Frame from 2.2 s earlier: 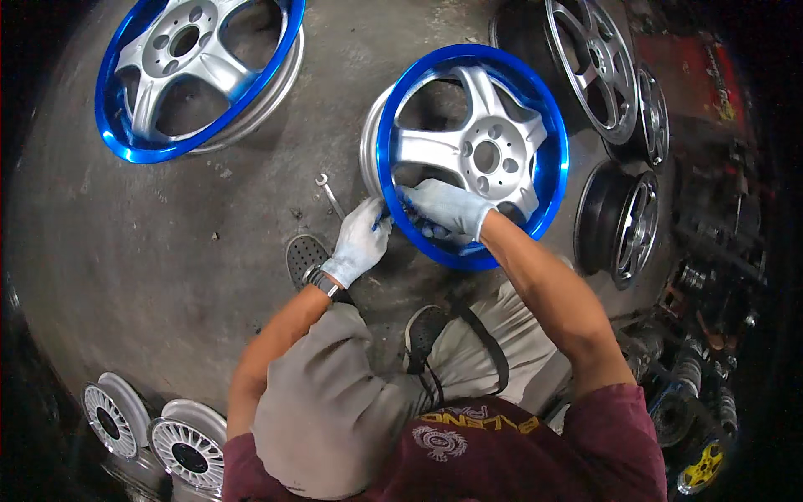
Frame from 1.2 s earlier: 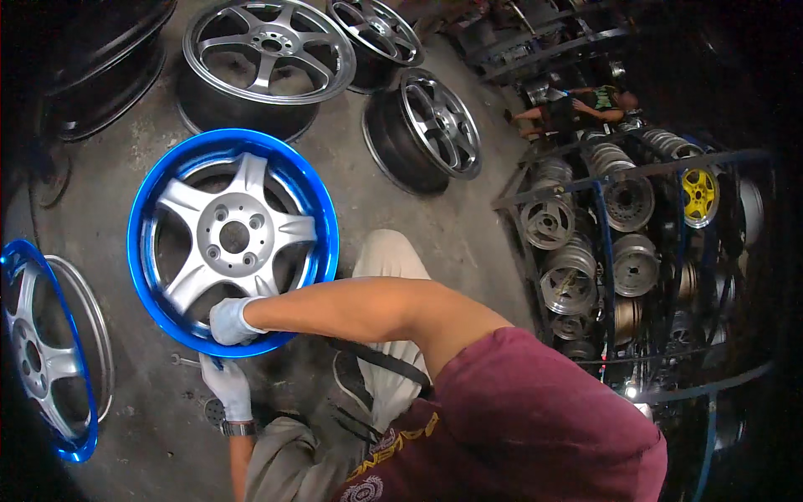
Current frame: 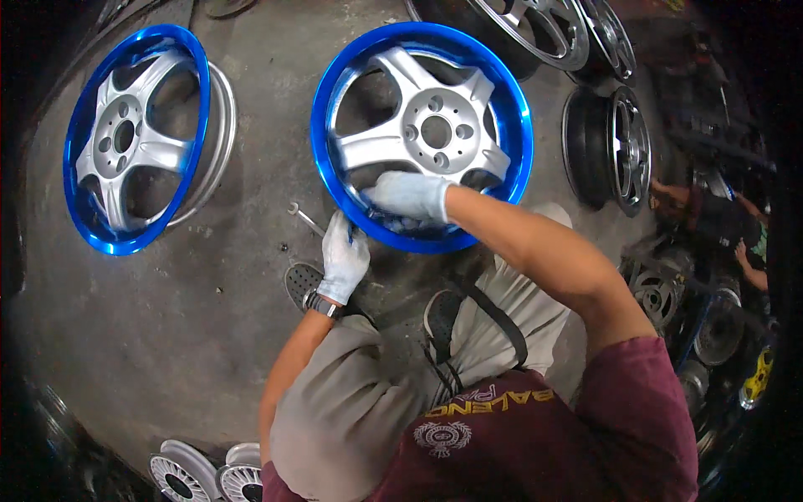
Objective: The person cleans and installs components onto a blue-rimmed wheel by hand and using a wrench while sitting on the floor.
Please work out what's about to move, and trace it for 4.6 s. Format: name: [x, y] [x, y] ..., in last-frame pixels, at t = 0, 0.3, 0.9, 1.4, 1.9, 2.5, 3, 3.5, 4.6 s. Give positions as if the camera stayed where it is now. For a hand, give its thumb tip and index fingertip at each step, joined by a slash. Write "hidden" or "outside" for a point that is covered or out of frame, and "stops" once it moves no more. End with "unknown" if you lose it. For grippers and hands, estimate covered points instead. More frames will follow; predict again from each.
metal valve stem: [360, 192] hidden hidden hidden hidden [376, 208] hidden hidden hidden
left hand: [357, 227]/[357, 204] [362, 224]/[364, 201] [361, 229]/[363, 206] [361, 230]/[356, 201] [358, 236]/[359, 209] [374, 232]/[374, 212] [375, 232]/[375, 211] [373, 230]/[372, 210] [375, 224]/[373, 200]
right hand: [369, 214]/[382, 222] [385, 211]/[390, 213] [391, 224]/[386, 220] [376, 221]/[378, 218] [383, 229]/[384, 224] [388, 222]/[386, 219] [397, 226]/[398, 224] [386, 222]/[386, 221] [384, 217]/[394, 211]

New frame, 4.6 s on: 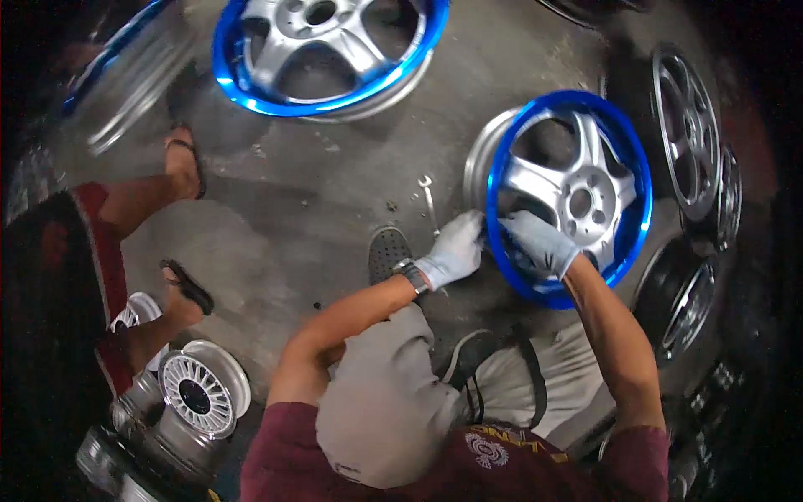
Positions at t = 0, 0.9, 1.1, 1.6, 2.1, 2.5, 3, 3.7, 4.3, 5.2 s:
right hand: [495, 240]/[501, 240] [514, 244]/[505, 235] [505, 241]/[497, 235] [508, 245]/[495, 237] [515, 245]/[503, 241] [518, 249]/[506, 243] [511, 240]/[502, 237] [505, 247]/[498, 245] [498, 248]/[492, 243] [493, 254]/[498, 249]

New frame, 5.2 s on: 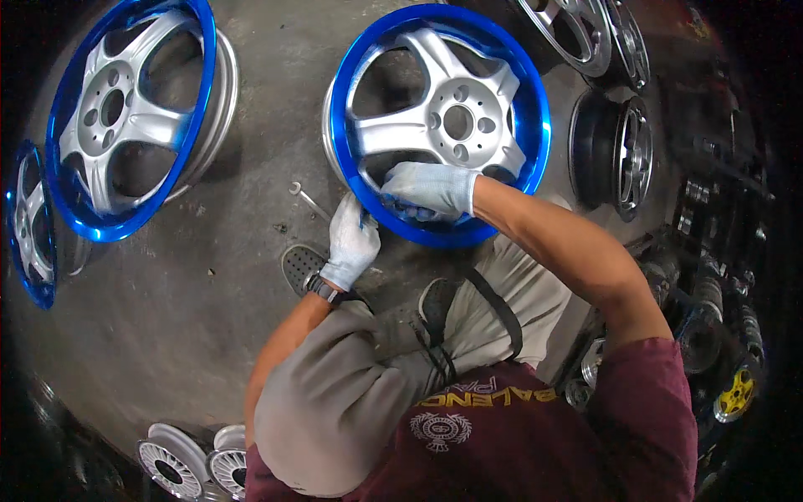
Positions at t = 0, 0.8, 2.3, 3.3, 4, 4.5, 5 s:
left hand: [369, 213]/[369, 188] [368, 213]/[367, 185] [362, 215]/[362, 181] [269, 232]/[265, 230] [276, 252]/[270, 246] [282, 252]/[281, 240] [297, 253]/[294, 242]
right hand: [398, 217]/[400, 209] [402, 211]/[394, 207] [397, 201]/[385, 199] [325, 248]/[324, 235] [301, 206]/[301, 188] [302, 237]/[295, 232] [315, 236]/[306, 237]

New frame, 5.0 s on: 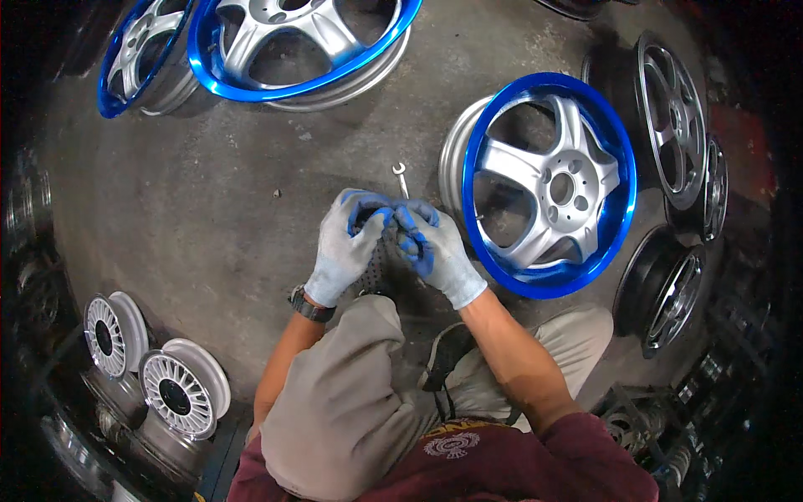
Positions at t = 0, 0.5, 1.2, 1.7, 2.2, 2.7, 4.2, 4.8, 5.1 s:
left hand: [381, 216]/[383, 205] [394, 217]/[397, 210] [370, 210]/[372, 202] [382, 210]/[381, 201] [395, 211]/[393, 198] [394, 210]/[387, 198] [451, 225]/[468, 227] [461, 233]/[462, 232] [460, 231]/[463, 237]
right hand: [404, 212]/[391, 210] [427, 218]/[417, 217] [489, 219]/[492, 216] [492, 212]/[492, 208] [488, 215]/[482, 209] [492, 211]/[484, 205] [484, 241]/[483, 221] [490, 233]/[478, 229] [486, 236]/[476, 226]

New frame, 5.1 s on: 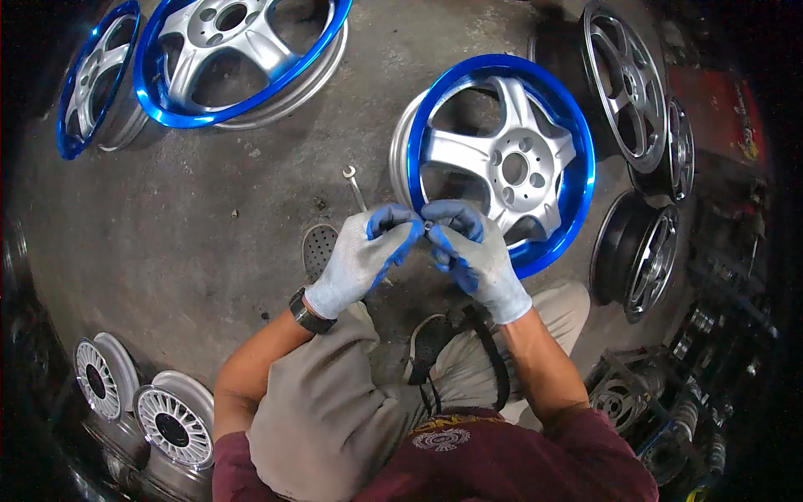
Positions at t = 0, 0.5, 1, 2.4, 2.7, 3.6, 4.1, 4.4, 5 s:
small metal valve nut: [428, 226] [432, 215] [435, 207] [438, 205] hidden hidden hidden hidden [436, 206]
left hand: [411, 226]/[416, 231] [386, 215]/[392, 213] [413, 222]/[412, 221] stops
right hand: [437, 227]/[427, 218] [465, 208]/[463, 196] [443, 207]/[443, 195] [446, 201]/[448, 193] [442, 197]/[443, 199] [445, 205]/[443, 198] [444, 206]/[443, 206] [447, 209]/[445, 207] [441, 209]/[436, 206]

